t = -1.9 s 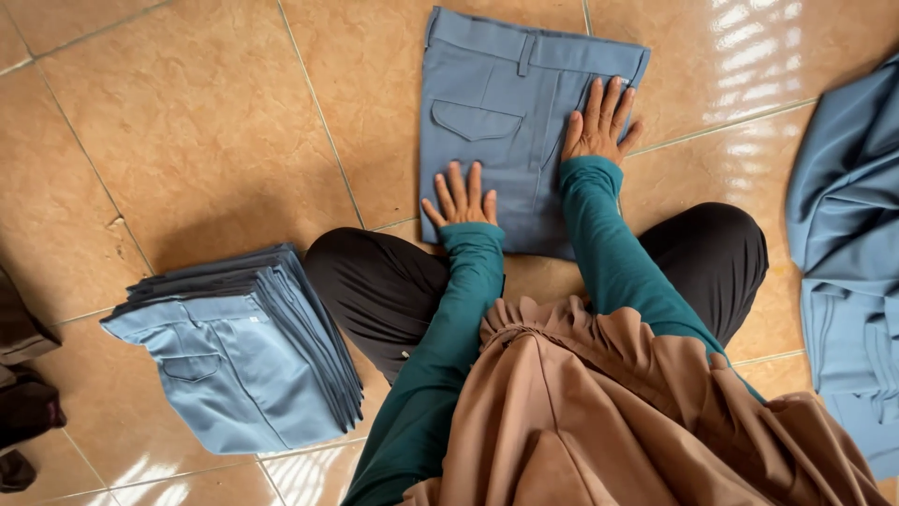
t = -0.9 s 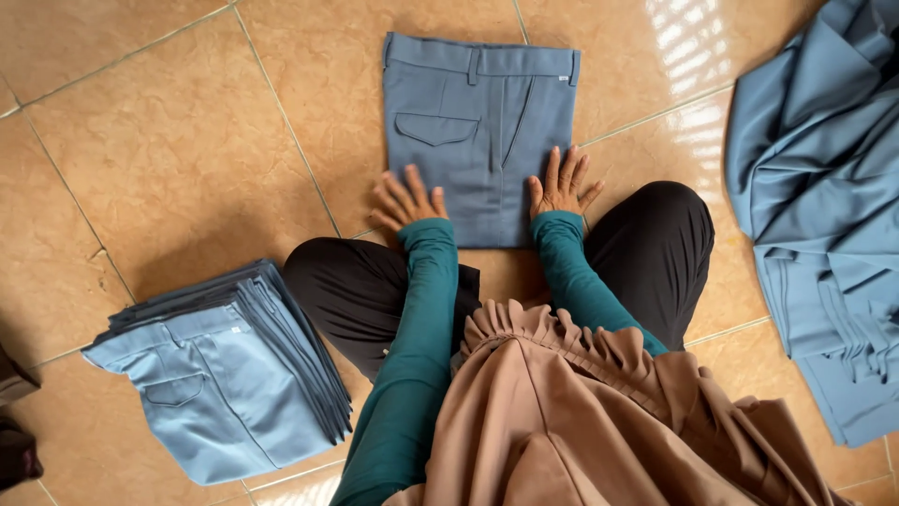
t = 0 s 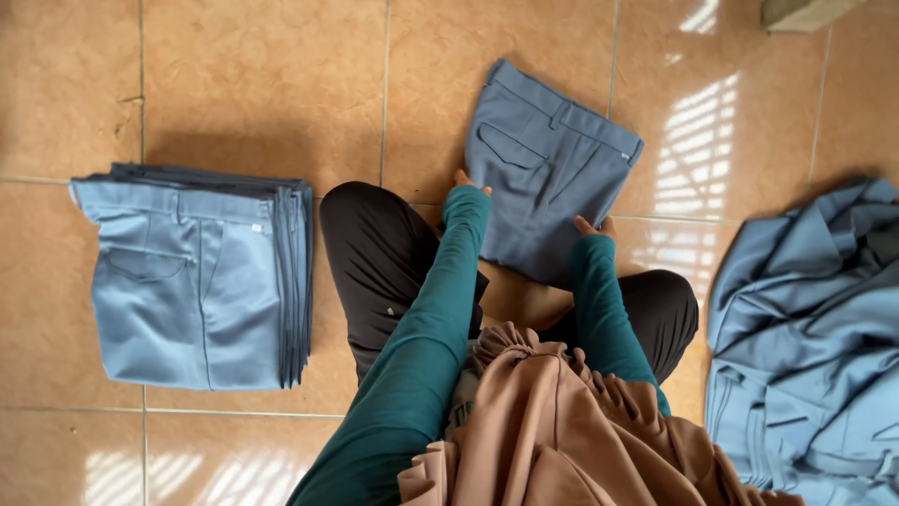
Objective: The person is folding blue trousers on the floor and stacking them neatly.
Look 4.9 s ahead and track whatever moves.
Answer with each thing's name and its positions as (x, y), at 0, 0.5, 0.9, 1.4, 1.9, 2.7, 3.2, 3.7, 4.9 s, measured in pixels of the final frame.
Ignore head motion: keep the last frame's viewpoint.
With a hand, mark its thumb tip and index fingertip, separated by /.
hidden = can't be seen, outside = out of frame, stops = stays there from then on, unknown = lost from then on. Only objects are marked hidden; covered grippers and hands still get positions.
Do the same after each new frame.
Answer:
blue trousers: (545, 176) (505, 154) (270, 177) (242, 273) (241, 276) (213, 295) (218, 283) stops
left hand: (490, 188)/(461, 173) (445, 136)/(422, 129) (149, 211)/(150, 201) (160, 323)/(144, 330) (152, 318)/(126, 321) (254, 255)/(215, 241) (251, 221)/(213, 201) (312, 181)/(277, 152) (625, 217)/(633, 184)
right hand: (569, 212)/(596, 206) (536, 172)/(555, 155) (298, 214)/(307, 171) (273, 333)/(289, 293) (272, 343)/(288, 312) (253, 246)/(225, 224) (268, 208)/(252, 173) (343, 168)/(341, 130) (648, 218)/(670, 204)

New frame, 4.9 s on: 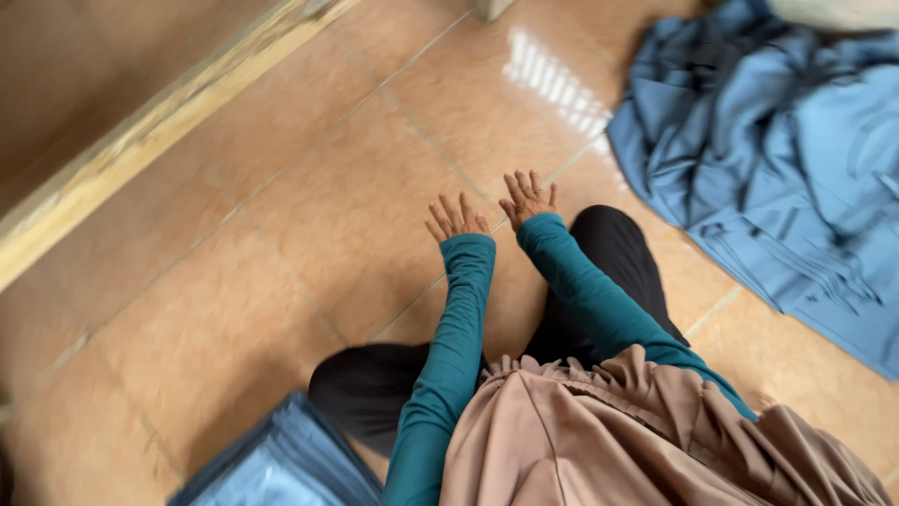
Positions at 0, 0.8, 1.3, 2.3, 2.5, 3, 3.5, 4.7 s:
blue trousers: hidden (841, 258) (841, 258) (841, 258) (841, 258) (841, 258) (841, 258) (663, 205)
crumpled bunch of blue trousers: (766, 126) (766, 126) (766, 126) (749, 168) (720, 173) (739, 160) (695, 158) hidden
left hand: (481, 215)/(463, 192) (691, 221)/(692, 195) (744, 200)/(804, 166) (652, 219)/(679, 180) (659, 230)/(691, 184) (624, 250)/(640, 198) (584, 160)/(573, 145) (530, 178)/(494, 187)
right hand: (501, 199)/(508, 176) (725, 227)/(743, 218) (765, 222)/(769, 208) (816, 219)/(831, 229) (821, 216)/(838, 226) (844, 182)/outside unknown

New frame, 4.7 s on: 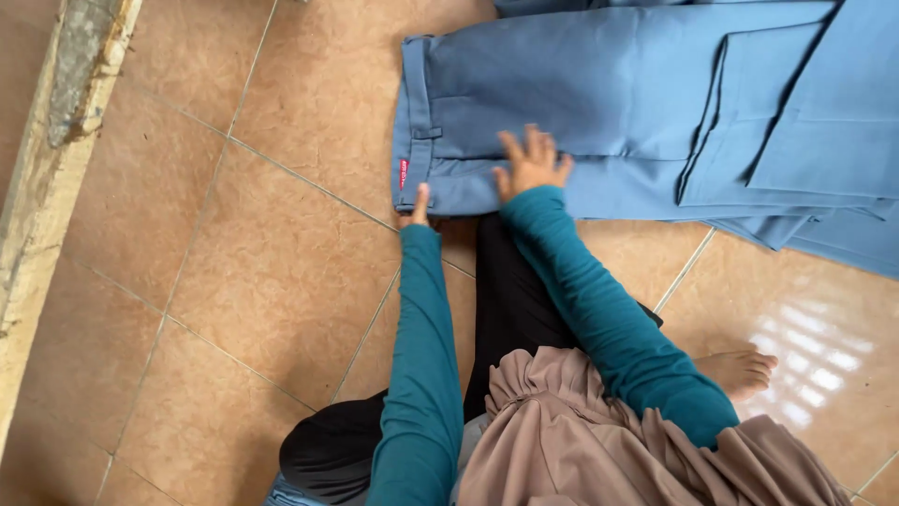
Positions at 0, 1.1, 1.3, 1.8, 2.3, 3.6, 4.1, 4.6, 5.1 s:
blue trousers: (618, 119) (412, 202) (397, 226) (393, 241) (341, 295) (340, 312) (335, 312) (341, 316) (344, 320)
left hand: (419, 181)/(394, 195) (262, 358)/(262, 388) (249, 383)/(221, 424) (361, 294)/(336, 280) (315, 343)/(286, 337) (353, 273)/(317, 264) (357, 264)/(326, 259) (357, 266)/(326, 260) (364, 255)/(342, 241)
right hand: (496, 177)/(499, 141) (386, 272)/(367, 262) (378, 302)/(360, 295) (379, 281)/(361, 265) (380, 288)/(355, 278) (453, 160)/(458, 142) (447, 148)/(457, 129) (463, 170)/(472, 142) (398, 205)/(390, 179)

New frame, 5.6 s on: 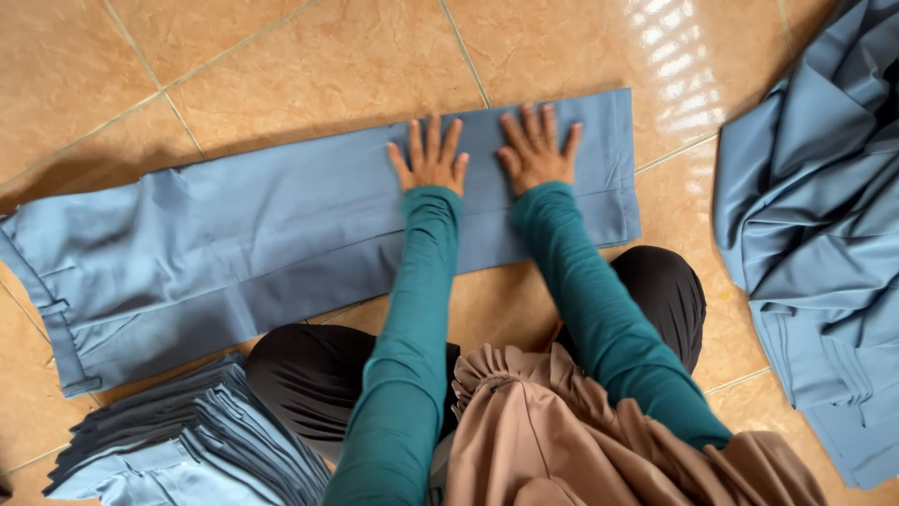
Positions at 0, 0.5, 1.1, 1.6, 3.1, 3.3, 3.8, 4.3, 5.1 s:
blue trousers: (330, 225) (328, 229) (308, 219) (307, 227) (325, 236) (333, 227) (330, 227) (335, 227) (348, 213)
left hand: (461, 157)/(453, 123) (479, 203)/(468, 171) (456, 254)/(426, 229) (468, 279)/(434, 250) (432, 251)/(416, 221) (437, 254)/(422, 226) (455, 195)/(445, 163) (414, 197)/(386, 169) (430, 272)/(385, 256)
right hand: (504, 150)/(509, 115) (481, 190)/(490, 157) (599, 172)/(643, 148) (624, 180)/(646, 160) (466, 226)/(460, 205) (461, 245)/(462, 212) (466, 187)/(466, 154) (511, 167)/(531, 134) (549, 204)/(579, 174)

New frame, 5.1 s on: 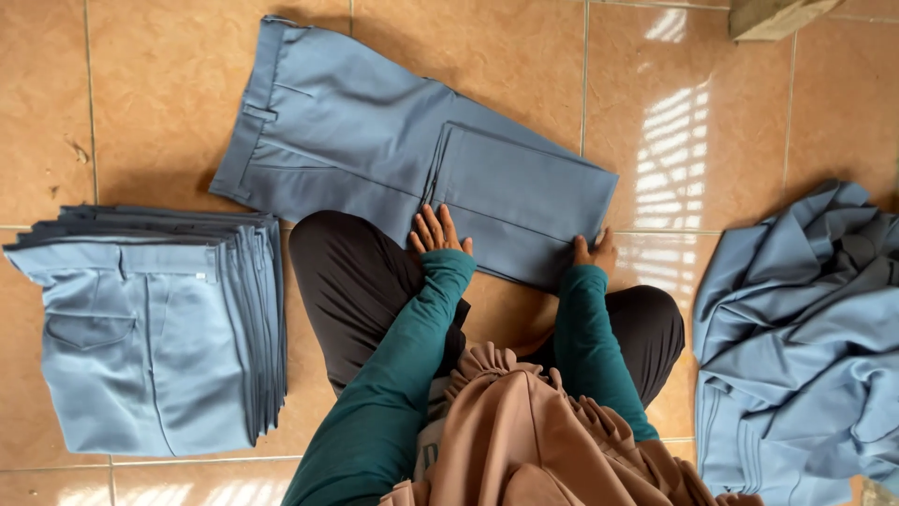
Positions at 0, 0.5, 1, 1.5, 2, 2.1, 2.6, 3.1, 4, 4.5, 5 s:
blue trousers: (421, 162) (478, 166) (500, 177) (494, 173) (534, 171) (533, 174) (518, 180) (514, 178) (508, 178) (511, 177) (512, 171)
left hand: (468, 239)/(443, 205) (501, 245)/(487, 211) (532, 291)/(521, 265) (515, 275)/(501, 261) (471, 201)/(454, 184) (470, 201)/(461, 186) (486, 205)/(477, 172) stops
right hand: (576, 236)/(608, 224) (642, 261)/(658, 242) (599, 187)/(632, 155) (504, 240)/(511, 212) (552, 234)/(555, 205) (554, 233)/(558, 207) (531, 228)/(537, 205) (554, 203)/(563, 181) (566, 141)/(574, 115) (593, 136)/(611, 141) (492, 184)/(504, 150)

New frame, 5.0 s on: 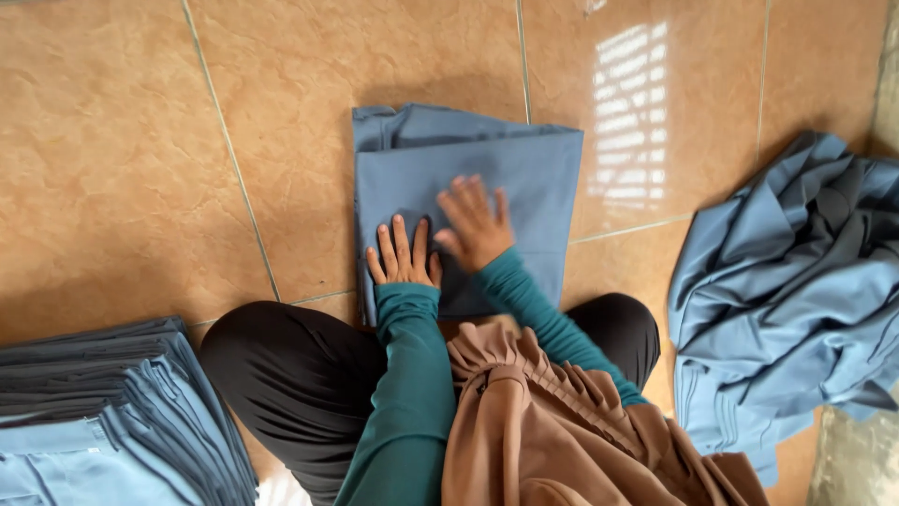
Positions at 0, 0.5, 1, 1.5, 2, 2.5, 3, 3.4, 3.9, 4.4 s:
blue trousers: (464, 211) (471, 208) (469, 213) (468, 225) (472, 224) (414, 266) (465, 197) (477, 213) (480, 225) (487, 217)
left hand: (435, 252)/(424, 220) (440, 253)/(429, 220) (442, 257)/(431, 225) (399, 252)/(376, 227) (403, 256)/(357, 236) (407, 334)/(350, 313) (444, 246)/(419, 218) (384, 249)/(359, 236) (377, 289)/(359, 277) (379, 316)/(368, 287)
right hand: (444, 224)/(451, 186) (490, 246)/(517, 220) (512, 273)/(536, 251) (510, 279)/(533, 252) (512, 315)/(519, 269) (490, 306)/(482, 280) (500, 285)/(520, 274) (505, 291)/(526, 269) (522, 305)/(535, 291) (519, 327)/(527, 317)

